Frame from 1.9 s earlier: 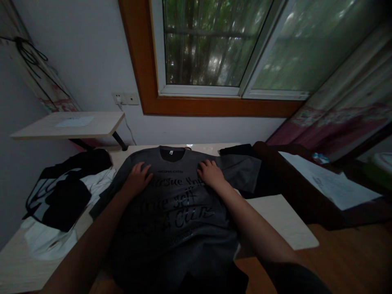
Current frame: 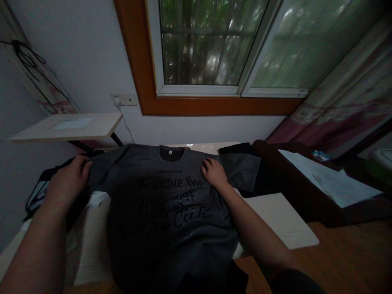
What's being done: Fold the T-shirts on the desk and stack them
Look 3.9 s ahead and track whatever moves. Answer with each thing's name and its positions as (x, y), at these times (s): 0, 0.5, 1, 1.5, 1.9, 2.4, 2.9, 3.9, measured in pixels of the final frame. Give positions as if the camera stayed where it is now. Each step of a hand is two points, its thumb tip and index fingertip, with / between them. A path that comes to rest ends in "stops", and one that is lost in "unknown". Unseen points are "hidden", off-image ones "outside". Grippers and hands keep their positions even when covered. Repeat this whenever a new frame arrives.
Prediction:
dark gray T-shirt with black lettering: (172, 220) (172, 219) (171, 218) (173, 216) (172, 215) (172, 217) (172, 216) (174, 196)
left hand: (93, 164)/(89, 162) (126, 173)/(126, 169) (145, 174)/(140, 168) (153, 175)/(152, 167) (153, 175)/(152, 168) unknown
right hand: (203, 167)/(204, 161) (203, 167)/(203, 161) (207, 164)/(209, 159) (206, 157)/(207, 151) (206, 157)/(207, 151) (212, 171)/(211, 166) (219, 180)/(220, 177) (214, 157)/(211, 154)

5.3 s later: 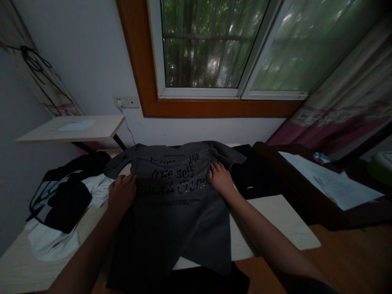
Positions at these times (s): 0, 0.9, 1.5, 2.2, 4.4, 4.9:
dark gray T-shirt with black lettering: (175, 189) (174, 173) (174, 173) (173, 177) (176, 183) (176, 183)
left hand: (133, 184)/(137, 176) (138, 166)/(141, 160) (135, 184)/(132, 174) (128, 203)/(129, 188) (121, 193)/(123, 183) (112, 209)/(108, 184)
right hand: (211, 171)/(211, 164) (206, 157)/(206, 151) (214, 175)/(214, 165) (224, 181)/(224, 180) (233, 183)/(232, 185) (234, 197)/(233, 192)

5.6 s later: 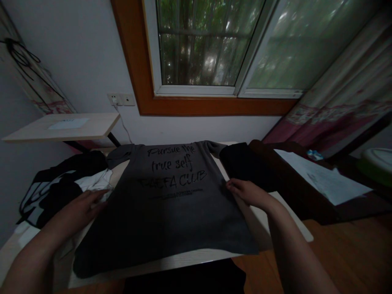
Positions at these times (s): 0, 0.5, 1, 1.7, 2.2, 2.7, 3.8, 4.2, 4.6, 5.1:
dark gray T-shirt with black lettering: (174, 183) (174, 184) (174, 183) (174, 184) (172, 185) (172, 195) (173, 207) stops
left hand: (105, 202)/(110, 191) (157, 177)/(156, 167) (145, 171)/(145, 163) (131, 172)/(132, 163) (126, 178)/(128, 170) (121, 194)/(125, 185) (149, 177)/(148, 169) (139, 179)/(138, 172) (139, 182)/(139, 179) (139, 191)/(139, 192)
right hand: (228, 187)/(227, 189) (185, 170)/(186, 160) (198, 164)/(199, 158) (211, 164)/(209, 161) (210, 169)/(208, 166) (213, 179)/(210, 174) (204, 171)/(203, 166) (209, 171)/(210, 169) (214, 173)/(212, 168) (219, 180)/(217, 175)

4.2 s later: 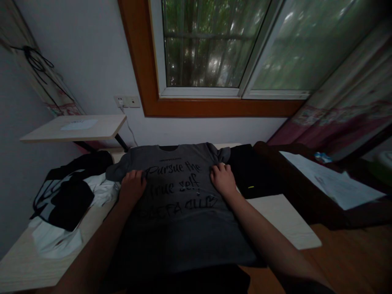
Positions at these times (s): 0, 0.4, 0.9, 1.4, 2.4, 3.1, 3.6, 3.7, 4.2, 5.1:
dark gray T-shirt with black lettering: (176, 208) (176, 209) (178, 209) (178, 210) (176, 222) stops
left hand: (144, 178)/(143, 172) (144, 181)/(144, 179) (144, 190)/(144, 191) (148, 198)/(150, 196) (144, 204)/(146, 203) (148, 160)/(144, 155) (143, 161)/(138, 156) stops
right hand: (213, 172)/(213, 170) (218, 174)/(216, 170) (223, 182)/(221, 176) (205, 201)/(203, 192) (202, 206)/(201, 205) (193, 164)/(192, 158) (202, 160)/(200, 156) (206, 159)/(203, 156) (223, 162)/(230, 159) (214, 155)/(212, 151)

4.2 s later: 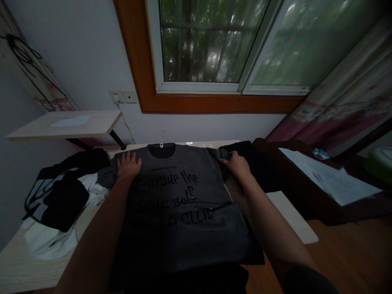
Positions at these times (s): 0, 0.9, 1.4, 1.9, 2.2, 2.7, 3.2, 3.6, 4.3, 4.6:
left hand: (140, 159)/(134, 154) (140, 160)/(134, 154) (140, 160)/(135, 154) (143, 160)/(144, 157) (161, 163)/(162, 161) (180, 171)/(177, 168) unknown
right hand: (222, 159)/(230, 156) (213, 152)/(211, 148) (215, 164)/(210, 162) (217, 182)/(217, 177) (217, 177)/(218, 177) (219, 182)/(219, 178) (219, 185)/(218, 182) (216, 189)/(219, 189) (205, 190)/(200, 187) (202, 193)/(200, 192)

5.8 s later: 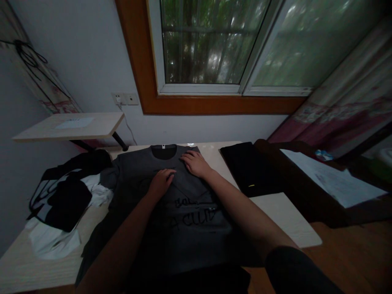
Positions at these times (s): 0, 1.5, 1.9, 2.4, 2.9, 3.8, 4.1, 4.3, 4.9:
left hand: (173, 176)/(177, 173) (175, 176)/(176, 165) (173, 176)/(177, 171) (174, 177)/(176, 170) (173, 178)/(174, 171) (152, 160)/(147, 153) (150, 156)/(144, 151) (149, 156)/(144, 151) (147, 158)/(143, 152)
right hand: (186, 163)/(181, 158) (207, 156)/(205, 151) (201, 155)/(197, 154) (203, 153)/(200, 153) (191, 158)/(192, 150) (178, 159)/(180, 152) (180, 156)/(180, 150) (184, 154)/(185, 149) (205, 158)/(202, 153)

